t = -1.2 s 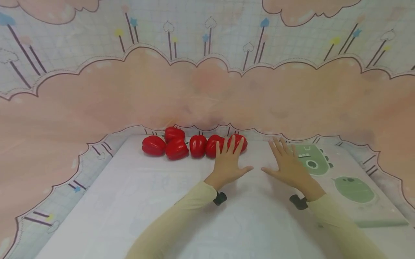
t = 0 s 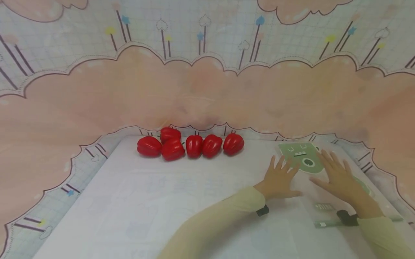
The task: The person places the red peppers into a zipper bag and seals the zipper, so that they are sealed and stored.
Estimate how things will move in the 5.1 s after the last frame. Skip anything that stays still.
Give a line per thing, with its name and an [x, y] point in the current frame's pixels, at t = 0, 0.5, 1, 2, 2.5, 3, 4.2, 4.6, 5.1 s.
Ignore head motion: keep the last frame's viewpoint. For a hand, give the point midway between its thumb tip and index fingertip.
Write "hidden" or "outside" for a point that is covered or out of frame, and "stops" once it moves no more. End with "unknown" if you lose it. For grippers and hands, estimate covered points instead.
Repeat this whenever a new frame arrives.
clear zipper bag with green dinosaur print: [329, 180] [329, 180] [329, 180] [321, 178] [318, 179] [317, 179] [312, 179] [311, 180] [309, 182]
left hand: [297, 178] [310, 198] [304, 206] [298, 208] [290, 204] [297, 205] [284, 184] [276, 180] [268, 175]
right hand: [310, 164] [319, 173] [315, 184] [301, 194] [299, 205] [300, 199] [296, 184] [293, 185] [284, 186]

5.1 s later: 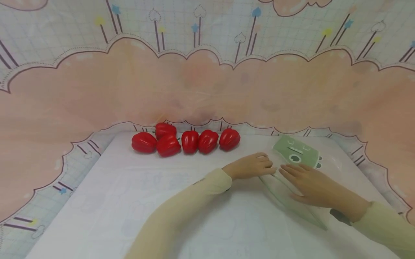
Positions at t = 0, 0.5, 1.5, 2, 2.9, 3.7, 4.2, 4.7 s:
clear zipper bag with green dinosaur print: [305, 177] [302, 178] [296, 182] [293, 183] [298, 183] stops
left hand: [264, 171] [267, 171] [257, 165] [253, 155] [261, 157] [251, 173] [244, 161] [244, 167]
right hand: [280, 181] [277, 179] [266, 189] [264, 184] [272, 176] [276, 171] [277, 177] [277, 177]

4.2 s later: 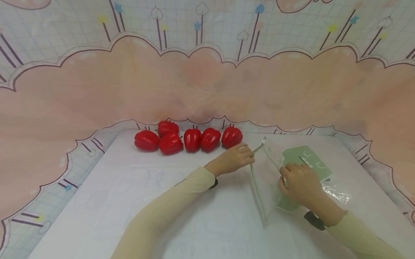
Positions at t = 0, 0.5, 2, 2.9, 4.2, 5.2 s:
clear zipper bag with green dinosaur print: [300, 182] [302, 183] [306, 176] stops
left hand: [246, 160] [247, 165] [249, 169] [224, 136] [229, 138] [232, 141]
right hand: [280, 176] [280, 176] [280, 159] stops

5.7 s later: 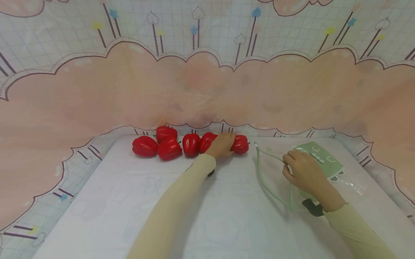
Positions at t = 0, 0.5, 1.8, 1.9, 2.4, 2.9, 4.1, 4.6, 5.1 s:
red bell pepper: [238, 144] [236, 145] [255, 165] [259, 167] [267, 169] [267, 166] [270, 177] [270, 173] [270, 173]
left hand: [231, 145] [229, 145] [247, 164] [250, 165] [258, 167] [257, 164] [259, 172] [252, 168] [229, 160]

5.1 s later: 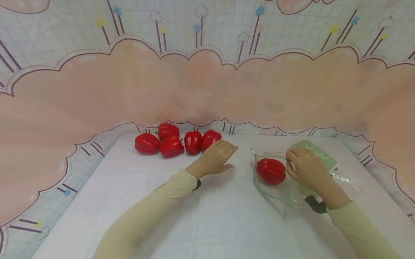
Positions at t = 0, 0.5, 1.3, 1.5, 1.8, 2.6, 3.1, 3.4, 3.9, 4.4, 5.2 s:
red bell pepper: [211, 141] [211, 141] [212, 141] [212, 142] [213, 141] [217, 141] [220, 141] [221, 141] [222, 142] [222, 142] [225, 147]
left hand: [231, 157] [211, 146] [205, 142] [204, 143] [204, 143] [211, 142] [214, 142] [215, 142] [215, 142] [215, 143] [216, 149]

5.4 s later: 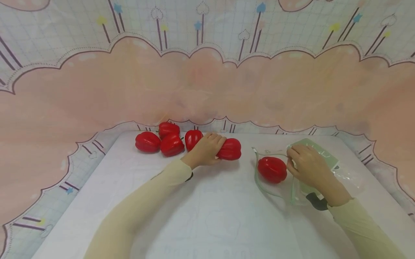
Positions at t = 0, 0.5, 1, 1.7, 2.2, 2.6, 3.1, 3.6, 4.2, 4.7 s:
red bell pepper: [272, 170] [272, 170] [272, 170] [278, 169] [281, 167] [283, 166] stops
red bell pepper: [229, 149] [240, 160] [247, 164] [255, 165] [260, 168] [263, 168] [264, 168] [267, 170] [268, 172] [268, 174]
left hand: [219, 151] [229, 161] [238, 164] [246, 164] [250, 166] [254, 166] [253, 163] [256, 166] stops

